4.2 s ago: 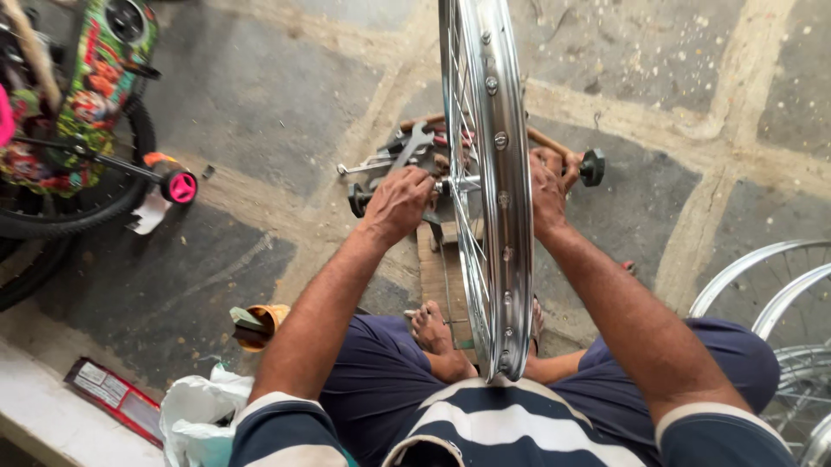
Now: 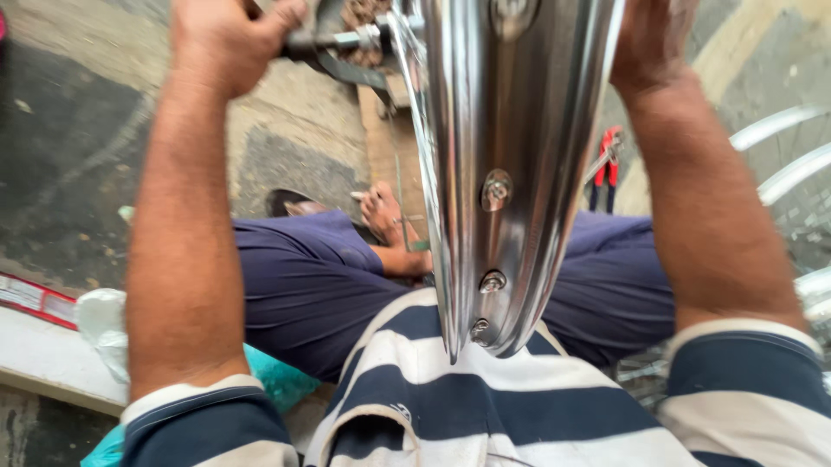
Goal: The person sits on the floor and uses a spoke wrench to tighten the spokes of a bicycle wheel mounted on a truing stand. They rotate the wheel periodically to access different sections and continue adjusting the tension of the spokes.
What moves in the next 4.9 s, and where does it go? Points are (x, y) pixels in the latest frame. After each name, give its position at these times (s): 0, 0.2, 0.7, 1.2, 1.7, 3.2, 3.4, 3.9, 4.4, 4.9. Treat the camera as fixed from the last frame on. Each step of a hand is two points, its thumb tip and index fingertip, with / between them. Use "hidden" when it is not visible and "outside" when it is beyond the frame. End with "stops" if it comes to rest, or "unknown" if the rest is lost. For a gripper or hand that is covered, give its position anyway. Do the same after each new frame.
black truing stand screw knob: hidden (615, 36) (614, 27) (612, 19) (599, 17) (590, 13) (590, 20) (596, 20) (592, 23) (587, 22)
left hand: (299, 12)/(269, 11) (311, 19)/(286, 10) (302, 13)/(277, 4) (299, 29)/(273, 19) (293, 41)/(269, 30) (288, 49)/(265, 43) (291, 50)/(268, 45) (287, 54)/(267, 52) stops
right hand: (576, 11)/(592, 23) outside/(567, 19) unknown

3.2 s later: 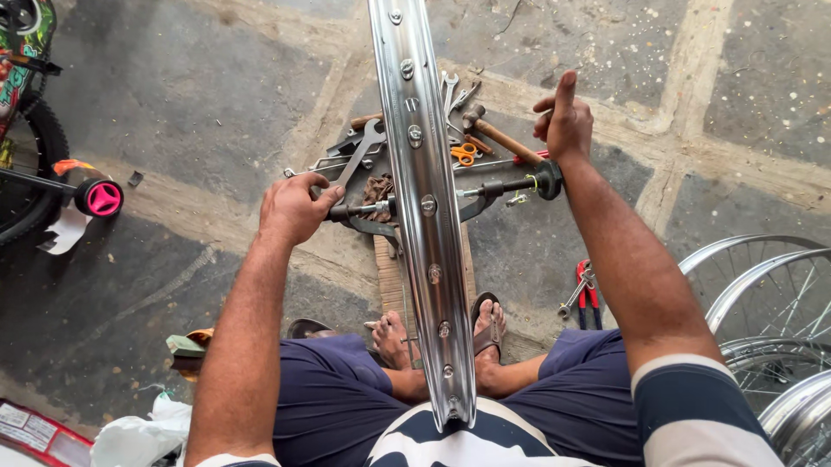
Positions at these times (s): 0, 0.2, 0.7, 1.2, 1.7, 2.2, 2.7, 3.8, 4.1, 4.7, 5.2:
right hand: (571, 76)/(536, 112) (554, 70)/(520, 112) (543, 81)/(519, 115) (546, 90)/(519, 130) (548, 94)/(519, 134) (546, 91)/(518, 133) (543, 90)/(517, 133) (598, 154)/(547, 176) (621, 178)/(570, 191) (609, 157)/(575, 169) (523, 144)/(521, 165)

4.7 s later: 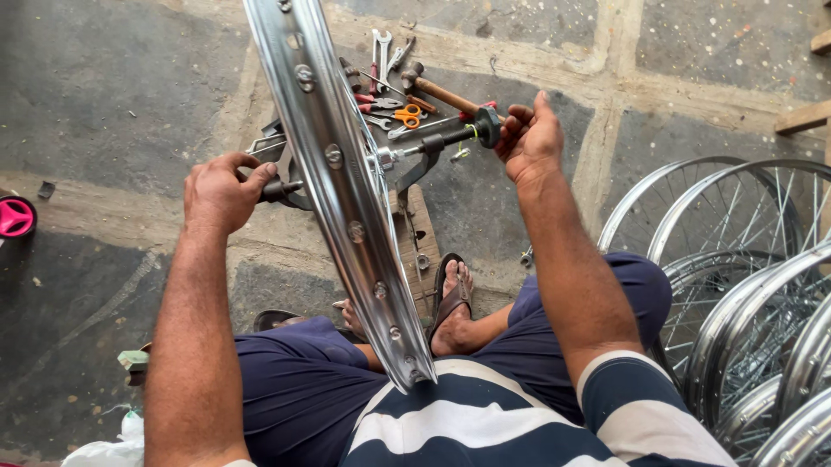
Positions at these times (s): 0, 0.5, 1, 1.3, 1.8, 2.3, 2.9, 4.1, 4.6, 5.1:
chrome spoked bicycle wheel: (344, 171) (344, 171) (344, 171) (344, 171) (344, 171) (344, 171) (344, 171) (344, 166) (342, 172) (301, 179)
black truing stand screw knob: (488, 127) (484, 132) (481, 125) (485, 126) (486, 123) (487, 114) (489, 114) (482, 113) (475, 103) (462, 78)
left hand: (273, 168)/(255, 169) (273, 170)/(254, 168) (265, 166)/(246, 162) (272, 164)/(250, 158) (269, 163)/(257, 166) (271, 160)/(251, 155) (272, 157)/(255, 155) (305, 98)/(338, 107) (299, 97)/(331, 112) (257, 97)/(300, 120)
right hand: (545, 91)/(513, 109) (454, 87)/(457, 111) (478, 95)/(459, 118) (488, 99)/(466, 116) (486, 129)/(473, 103) (493, 112)/(481, 93) (494, 113)/(482, 95) (492, 101)/(479, 90) (484, 83)/(476, 74) (468, 125)/(466, 114)

